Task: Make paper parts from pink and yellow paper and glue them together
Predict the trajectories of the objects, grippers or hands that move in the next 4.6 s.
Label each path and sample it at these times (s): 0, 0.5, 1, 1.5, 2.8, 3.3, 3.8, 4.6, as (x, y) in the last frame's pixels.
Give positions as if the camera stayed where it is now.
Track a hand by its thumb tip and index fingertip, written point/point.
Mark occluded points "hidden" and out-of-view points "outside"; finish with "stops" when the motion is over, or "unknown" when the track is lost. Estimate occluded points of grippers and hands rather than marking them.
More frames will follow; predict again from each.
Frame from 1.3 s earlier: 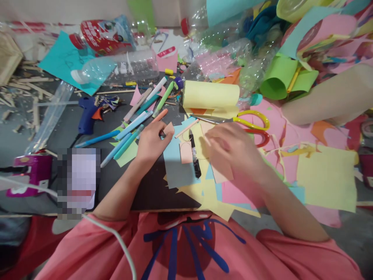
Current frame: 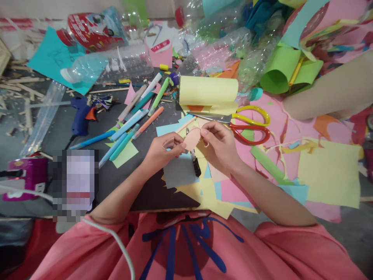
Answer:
red and yellow scissors: (231, 121) (231, 121) (230, 121) (230, 121) hidden (208, 167) stops
pale pink paper piece with drawn outline: (192, 139) (190, 146) (180, 137) (179, 136) (180, 136) (183, 140) stops
left hand: (188, 146)/(183, 149) (196, 147)/(192, 159) (184, 138)/(183, 156) (183, 138)/(177, 156) (186, 140)/(185, 151) (188, 145)/(185, 159) stops
right hand: (198, 130)/(202, 134) (194, 134)/(197, 139) (251, 133)/(237, 121) (249, 130)/(231, 116) unknown

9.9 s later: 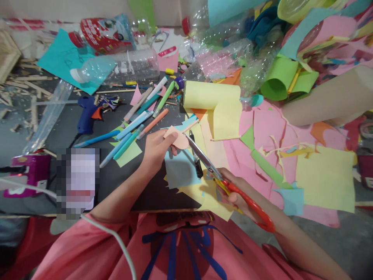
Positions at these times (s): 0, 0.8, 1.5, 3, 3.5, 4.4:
red and yellow scissors: (217, 175) (243, 126) stops
pale pink paper piece with drawn outline: (178, 138) (180, 137) (189, 146) (195, 146) (198, 142) (194, 157)
plain pale pink paper piece: hidden hidden hidden (186, 126) (178, 121) (186, 136)
left hand: (177, 134)/(179, 143) (177, 133)/(180, 141) (191, 142)/(187, 154) (185, 139)/(192, 138) (181, 137)/(183, 131) (192, 146)/(187, 125)
right hand: (229, 197)/(208, 183) (247, 134)/(238, 125) (186, 143)/(192, 148) (189, 148)/(190, 140) (201, 138)/(209, 141) (189, 148)/(196, 136)

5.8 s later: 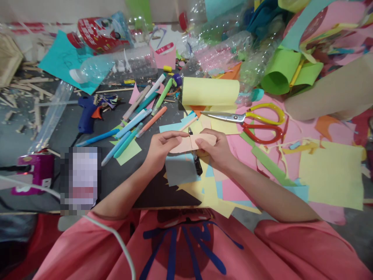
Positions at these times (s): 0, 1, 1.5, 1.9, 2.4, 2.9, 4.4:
blue hot glue gun: (89, 109) (89, 109) (89, 109) (89, 109) (89, 109) (89, 109) (153, 113)
plain pale pink paper piece: (181, 145) (180, 144) (180, 143) (180, 144) (180, 144) (182, 142) (188, 139)
left hand: (184, 138)/(187, 137) (195, 143)/(186, 144) (191, 139)/(181, 146) (190, 142)/(185, 147) (188, 142)/(182, 146) (187, 140)/(182, 142) (156, 130)/(147, 117)

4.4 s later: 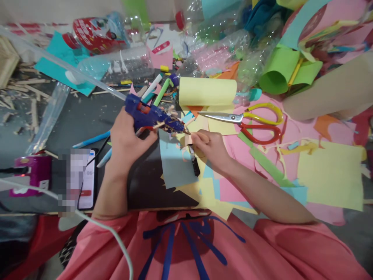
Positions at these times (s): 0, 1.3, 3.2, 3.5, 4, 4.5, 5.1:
blue hot glue gun: (149, 115) (158, 126) hidden (79, 110) stops
plain pale pink paper piece: (185, 140) (186, 137) (177, 141) (179, 136) (174, 137) (173, 137) (176, 142)
left hand: (153, 131)/(143, 118) (156, 136)/(148, 126) unknown
right hand: (192, 134)/(203, 145) (190, 130)/(199, 147) (189, 135)/(197, 148) (191, 132)/(199, 146) (194, 130)/(209, 144) (201, 126)/(213, 139) (188, 136)/(201, 150)

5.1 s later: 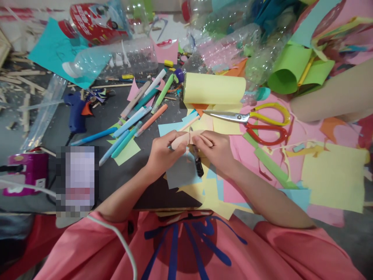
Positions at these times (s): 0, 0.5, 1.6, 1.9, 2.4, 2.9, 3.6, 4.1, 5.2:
pale pink paper piece with drawn outline: (200, 139) (198, 137) (197, 135) (193, 143) (192, 141) (188, 135) (184, 142) (191, 150) (187, 149)
plain pale pink paper piece: (180, 141) (181, 141) (186, 146) (195, 152) hidden hidden hidden hidden hidden
left hand: (184, 142)/(186, 144) (185, 142)/(189, 142) (188, 135)/(186, 137) (191, 140)/(187, 141) (188, 137)/(182, 139) (186, 134)/(178, 136) (185, 134)/(177, 137) (191, 146)/(186, 150) (190, 143)/(185, 146)
right hand: (193, 135)/(206, 150) (191, 138)/(202, 151) (193, 137)/(203, 151) (192, 141)/(191, 150) (194, 141)/(195, 147) (195, 136)/(199, 142) (188, 148)/(196, 154) (190, 145)/(192, 146) (190, 143)/(194, 148)

